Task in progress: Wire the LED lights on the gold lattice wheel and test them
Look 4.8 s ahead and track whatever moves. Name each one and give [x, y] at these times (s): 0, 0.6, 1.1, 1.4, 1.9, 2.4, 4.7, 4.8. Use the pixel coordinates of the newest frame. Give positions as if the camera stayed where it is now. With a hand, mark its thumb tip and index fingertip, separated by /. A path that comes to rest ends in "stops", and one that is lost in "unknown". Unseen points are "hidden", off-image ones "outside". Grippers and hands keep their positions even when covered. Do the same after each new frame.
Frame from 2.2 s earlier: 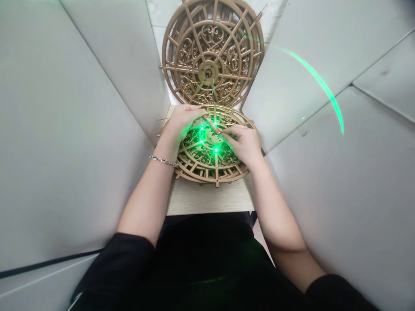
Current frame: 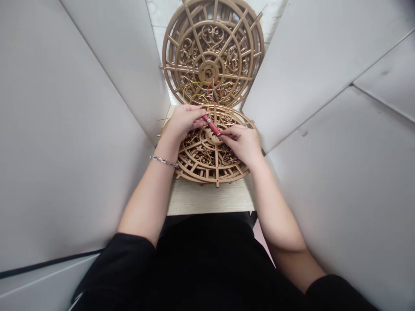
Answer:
red batteries held end to end: [213, 126] [213, 125] [191, 115] [203, 141] [204, 151] [208, 125] [197, 138] [198, 149]
left hand: [206, 111]/[206, 113] [206, 111]/[206, 112] [199, 106]/[204, 108] [215, 129]/[222, 128] [214, 140]/[225, 133] [207, 115]/[210, 112] [198, 109]/[200, 114] [192, 129]/[205, 131]
right hand: [221, 137]/[218, 134] [221, 134]/[217, 136] [240, 119]/[234, 123] [236, 120]/[230, 119] [227, 130]/[224, 122] [233, 123]/[231, 125] [276, 152]/[285, 127] [245, 170]/[253, 148]

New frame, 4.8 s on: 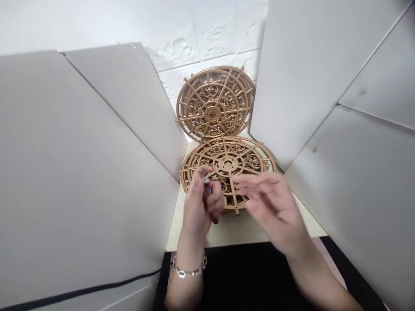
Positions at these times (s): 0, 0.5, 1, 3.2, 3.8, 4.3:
red batteries held end to end: [208, 190] [251, 279] hidden [209, 250] [209, 251] [211, 252]
left hand: [201, 176]/[212, 174] outside/[282, 256] outside [247, 288]/outside [270, 295]/[285, 302] [268, 279]/[282, 295]
right hand: [249, 204]/[250, 185] [253, 275]/[269, 268] [280, 275]/outside unknown

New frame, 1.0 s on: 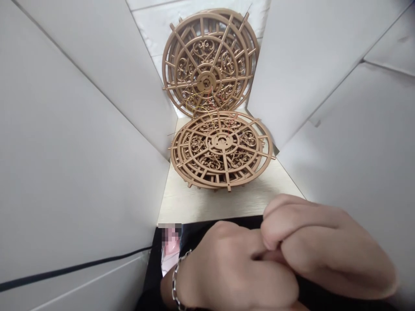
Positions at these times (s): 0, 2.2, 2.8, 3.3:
left hand: [307, 298]/[297, 296] [236, 259]/[261, 278] [259, 265]/[272, 268] [258, 250]/[270, 263]

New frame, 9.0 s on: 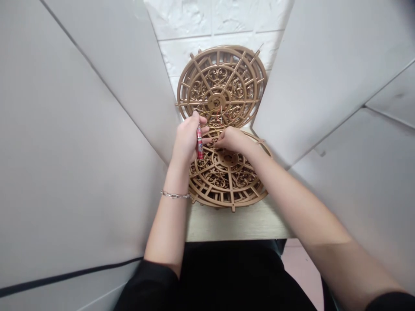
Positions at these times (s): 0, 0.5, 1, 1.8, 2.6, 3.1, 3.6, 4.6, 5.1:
red batteries held end to end: [199, 141] [207, 151] [212, 153] [212, 156] [212, 156] [212, 156] [212, 157] [197, 143] [200, 148]
thin yellow wire: [213, 124] [234, 104] [228, 99] [219, 116] [220, 118] [220, 119] [219, 119] [203, 119] [204, 117]
left hand: [198, 110]/[205, 121] [211, 132]/[218, 137] [218, 132]/[226, 142] [206, 121]/[220, 148] [208, 124]/[220, 148] [217, 132]/[221, 150] [219, 138]/[218, 149] [191, 125]/[187, 134] [193, 130]/[189, 139]
right hand: [215, 147]/[221, 148] [236, 120]/[235, 122] [231, 113]/[228, 119] [223, 136]/[221, 139] [225, 137]/[223, 141] [225, 138]/[224, 141] [223, 138]/[223, 140] [252, 149]/[246, 150] [233, 139]/[238, 147]

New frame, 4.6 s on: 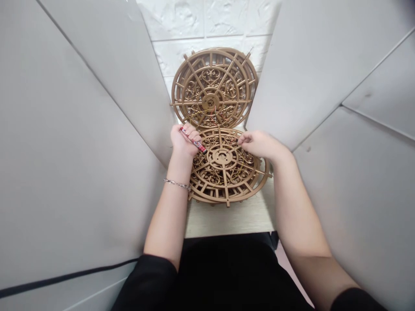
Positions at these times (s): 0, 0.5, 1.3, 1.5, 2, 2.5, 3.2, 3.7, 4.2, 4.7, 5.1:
right hand: [245, 146]/[240, 147] [228, 137]/[232, 145] [207, 160]/[206, 161] [207, 159]/[205, 160] [210, 157]/[210, 162] [214, 156]/[212, 160] [211, 153]/[210, 154] [213, 150]/[210, 153] stops

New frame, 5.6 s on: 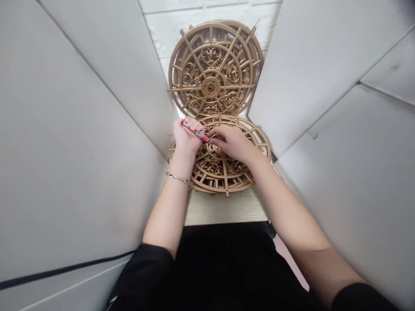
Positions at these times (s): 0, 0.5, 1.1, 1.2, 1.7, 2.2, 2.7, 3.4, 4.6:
left hand: [186, 116]/[185, 125] [185, 116]/[185, 124] [186, 115]/[185, 123] [188, 115]/[185, 123] [188, 115]/[186, 124] [187, 116]/[185, 123] [188, 117]/[187, 124] [187, 115]/[187, 123] [186, 113]/[192, 116]
right hand: [210, 141]/[206, 140] [210, 142]/[209, 144] [229, 126]/[228, 130] [244, 119]/[244, 126] [250, 140]/[242, 138] [226, 139]/[226, 140] [209, 147]/[213, 148] [211, 143]/[208, 143] [213, 141]/[210, 143]

